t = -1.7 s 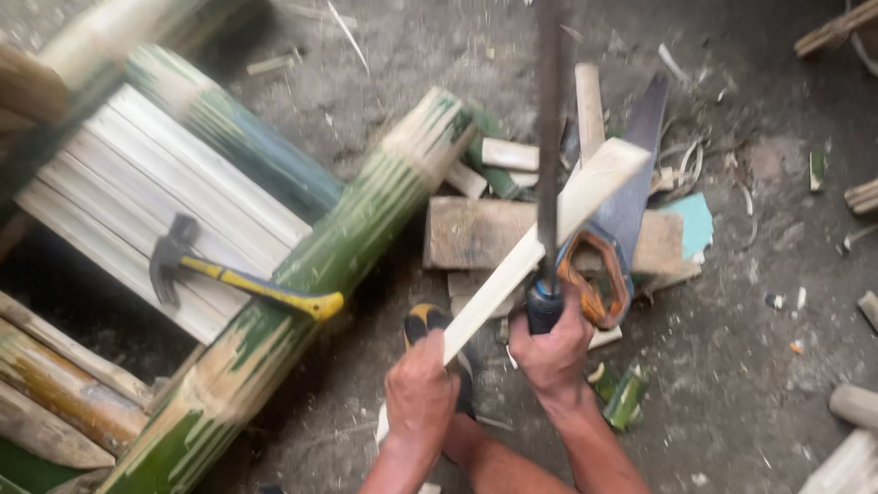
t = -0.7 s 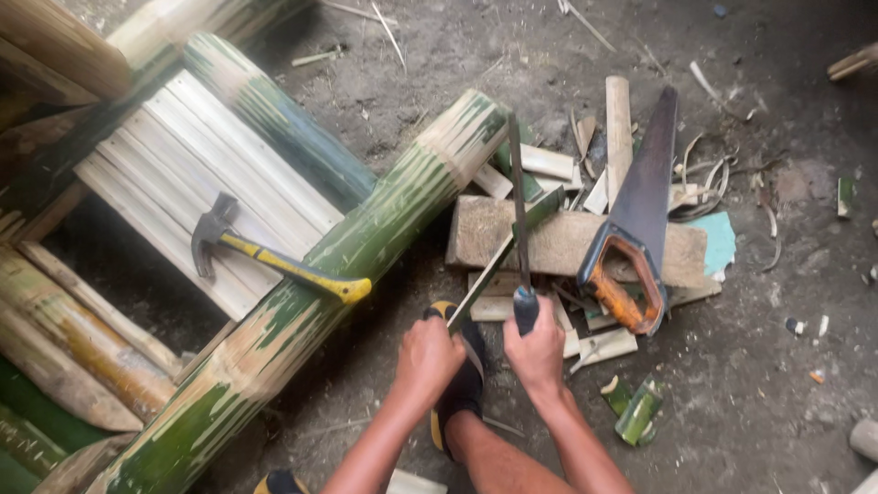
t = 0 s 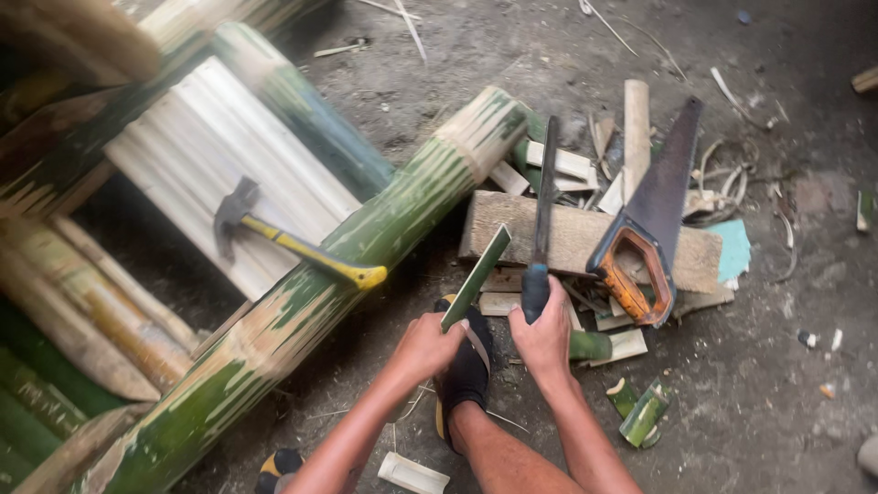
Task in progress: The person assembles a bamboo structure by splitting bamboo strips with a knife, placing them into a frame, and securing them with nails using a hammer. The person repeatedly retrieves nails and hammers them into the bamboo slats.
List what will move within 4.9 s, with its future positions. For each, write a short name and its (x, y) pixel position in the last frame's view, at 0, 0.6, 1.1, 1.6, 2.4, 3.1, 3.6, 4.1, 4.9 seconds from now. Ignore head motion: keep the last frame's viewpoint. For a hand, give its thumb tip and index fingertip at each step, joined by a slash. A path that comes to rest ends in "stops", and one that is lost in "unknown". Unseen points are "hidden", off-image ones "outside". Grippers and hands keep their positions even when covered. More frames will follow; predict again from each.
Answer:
claw hammer with yellow and black handle: (291, 243) (291, 243) (301, 226) (222, 224) outside (141, 466) (194, 196) (158, 156) (208, 165)
split bamboo slat: (473, 284) (204, 312) (198, 225) (205, 221) (159, 232) stops
left hand: (466, 322)/(453, 338) (253, 313)/(220, 313) (225, 216)/(221, 229) (227, 203)/(211, 226) (242, 493)/(243, 488) (146, 489)/(153, 489) (115, 181)/(109, 173) (137, 147)/(136, 147) (201, 169)/(219, 203)
right hand: (519, 304)/(552, 274) (267, 280)/(236, 234) (314, 249)/(319, 214) (249, 260)/(254, 232) outside/(210, 493) (200, 458)/(224, 436) (235, 227)/(253, 236) (194, 184)/(221, 194) (232, 185)/(258, 193)

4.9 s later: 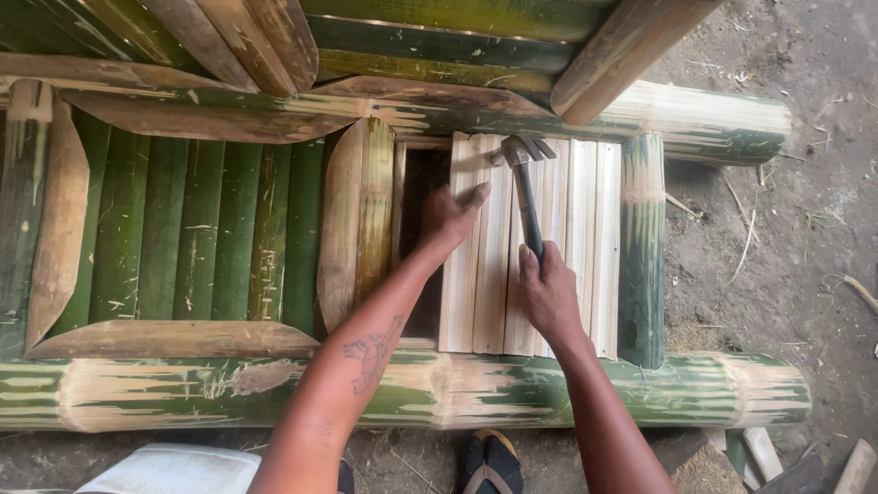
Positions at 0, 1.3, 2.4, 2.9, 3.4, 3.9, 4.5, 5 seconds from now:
claw hammer with yellow and black handle: (528, 217) (494, 229) outside outside outside (512, 413) (539, 454) (540, 436)
left hand: (492, 189)/(464, 211) (487, 181)/(445, 176) (202, 472)/(199, 480) (260, 440)/(254, 436) (234, 431)/(232, 431) (446, 318)/(454, 314) (466, 329)/(457, 341) (461, 287)/(452, 253)
right hand: (524, 244)/(527, 260) (508, 249)/(509, 266) (290, 488)/(333, 481) (345, 479)/(379, 480) (384, 458)/(410, 460) (528, 419)/(542, 426) (535, 445)/(534, 457) (541, 442)/(542, 448)

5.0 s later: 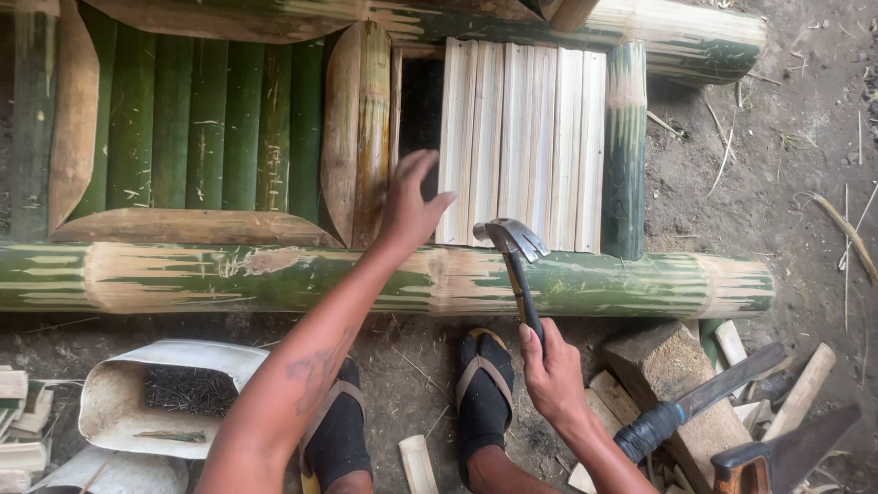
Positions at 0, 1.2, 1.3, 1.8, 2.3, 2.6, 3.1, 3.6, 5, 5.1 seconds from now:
claw hammer with yellow and black handle: (523, 292) (536, 256) (526, 238) (494, 239) stops
split bamboo slat: hidden hidden hidden hidden hidden hidden (155, 310) (423, 184) (411, 192) (412, 193)
left hand: (452, 198)/(443, 168) (450, 191)/(444, 187) (414, 200)/(415, 189) (89, 464)/(86, 446) outside outside/(9, 478) (46, 469)/(58, 467) (400, 152)/(383, 117) (414, 221)/(435, 201) (403, 234)/(431, 206)
right hand: (527, 332)/(528, 341) (537, 295)/(549, 296) (525, 282)/(542, 256) (195, 468)/(177, 464) outside outside (216, 281)/(117, 269) (405, 243)/(447, 198) (408, 307)/(434, 257) (411, 310)/(433, 257)

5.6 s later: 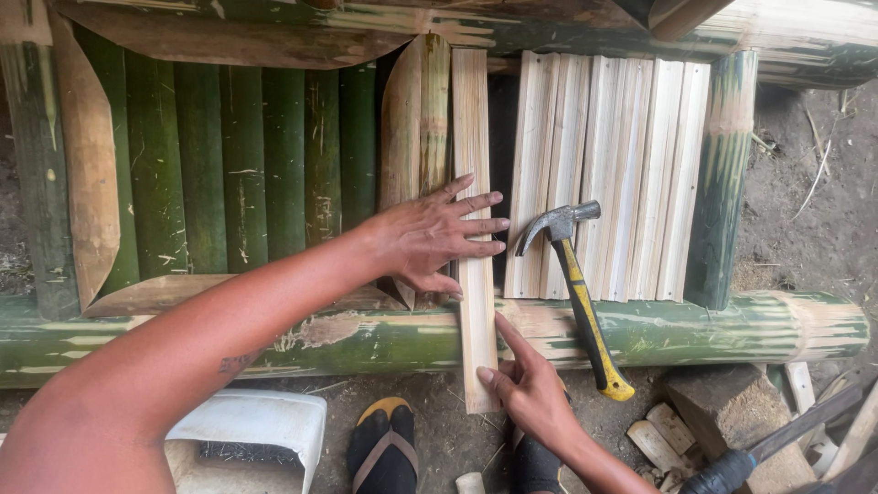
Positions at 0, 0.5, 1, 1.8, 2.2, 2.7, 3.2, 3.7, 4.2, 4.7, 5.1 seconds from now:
machete with dark wrapped handle: (785, 436) (785, 436) (765, 449) (769, 413) (760, 408) (745, 397) (732, 395) (719, 382) (796, 375) stops
split bamboo slat: (475, 233) (516, 269) (710, 409) (744, 432) (721, 437) (723, 431) (717, 435) (642, 432) (563, 376) (485, 187) (474, 176)
left hand: (455, 299)/(498, 251) (531, 379)/(544, 302) (660, 400)/(594, 413) (708, 425)/(653, 429) (631, 450)/(615, 441) (623, 438)/(617, 430) (615, 440)/(616, 432) (611, 445)/(596, 447) (580, 371)/(550, 360) (461, 186)/(437, 162) (424, 239)/(422, 220)
right hand: (483, 375)/(500, 314) (582, 436)/(573, 381) (691, 443)/(742, 464) (689, 472)/(712, 465) (685, 465)/(700, 459) (682, 452)/(703, 448) (675, 456)/(703, 452) (665, 444)/(682, 439) (680, 416)/(684, 386) (477, 203)/(494, 180) (472, 210)/(490, 187)

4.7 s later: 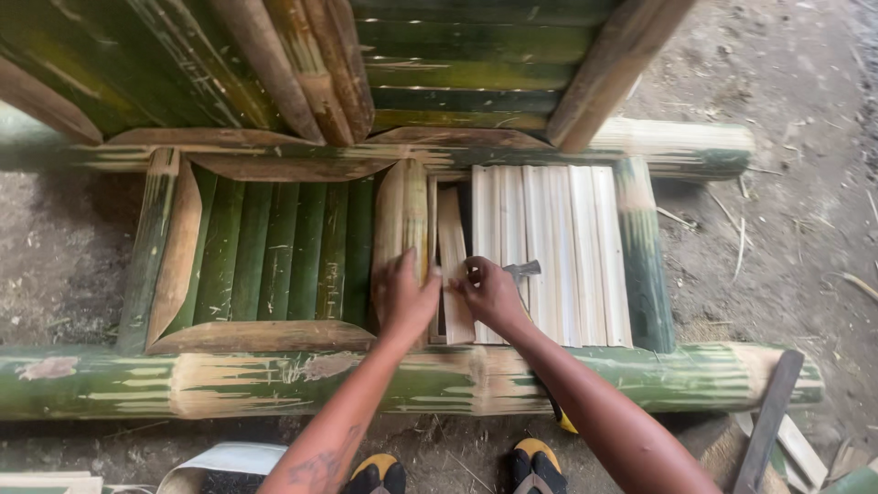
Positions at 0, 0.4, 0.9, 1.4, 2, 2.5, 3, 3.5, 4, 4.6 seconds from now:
claw hammer with yellow and black handle: (530, 329) (530, 329) (523, 330) outside outside (474, 287) (499, 208) (491, 209) (497, 221) (506, 203)
left hand: (436, 264)/(420, 250) (405, 302)/(405, 289) (426, 347)/(429, 332) (294, 462)/(299, 462) (271, 457)/(275, 462) (392, 245)/(395, 237) (447, 174)/(447, 173) (441, 183)/(443, 181) (460, 249)/(441, 209) (459, 243)/(440, 208)
right hand: (451, 278)/(466, 262) (447, 282)/(462, 266) (520, 341)/(526, 317) (294, 493)/(321, 478) outside/(324, 493) (486, 314)/(481, 320) (502, 237)/(505, 257) (496, 239)/(501, 256) (502, 250)/(507, 266) (492, 233)/(495, 244)

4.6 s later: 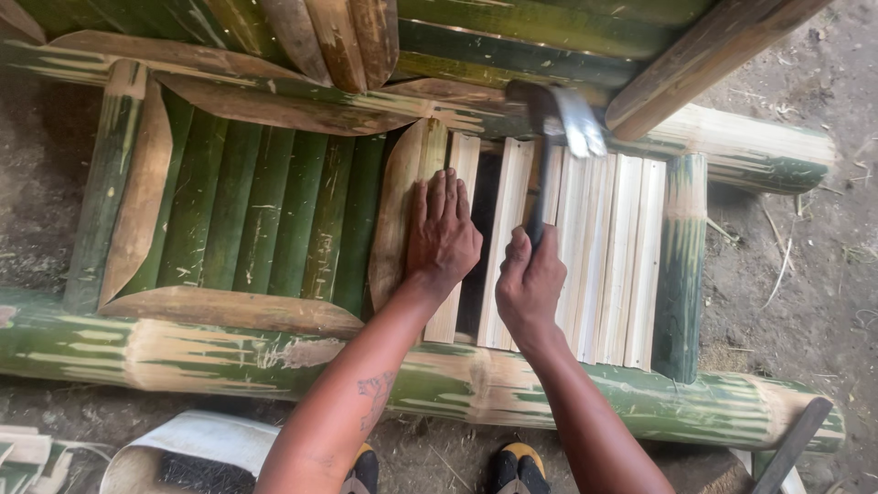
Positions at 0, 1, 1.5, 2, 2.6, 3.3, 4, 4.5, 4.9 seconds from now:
claw hammer with yellow and black handle: (542, 192) (461, 193) (123, 407) (163, 412) (101, 424) (156, 407) (156, 403) stops
split bamboo slat: (453, 237) (433, 255) (433, 255) hidden hidden hidden hidden hidden hidden
left hand: (472, 223)/(456, 178) (428, 233)/(410, 201) (153, 408)/(164, 404) (235, 382)/(234, 375) (269, 364)/(265, 361) (235, 377)/(239, 372) (226, 387)/(228, 379) (223, 383)/(223, 384) (212, 400)/(218, 405)
right hand: (516, 222)/(516, 233) (474, 231)/(490, 251) (150, 420)/(211, 415) (197, 439)/(235, 427) (148, 455)/(178, 443) (192, 441)/(228, 418) (194, 437)/(231, 412) stops

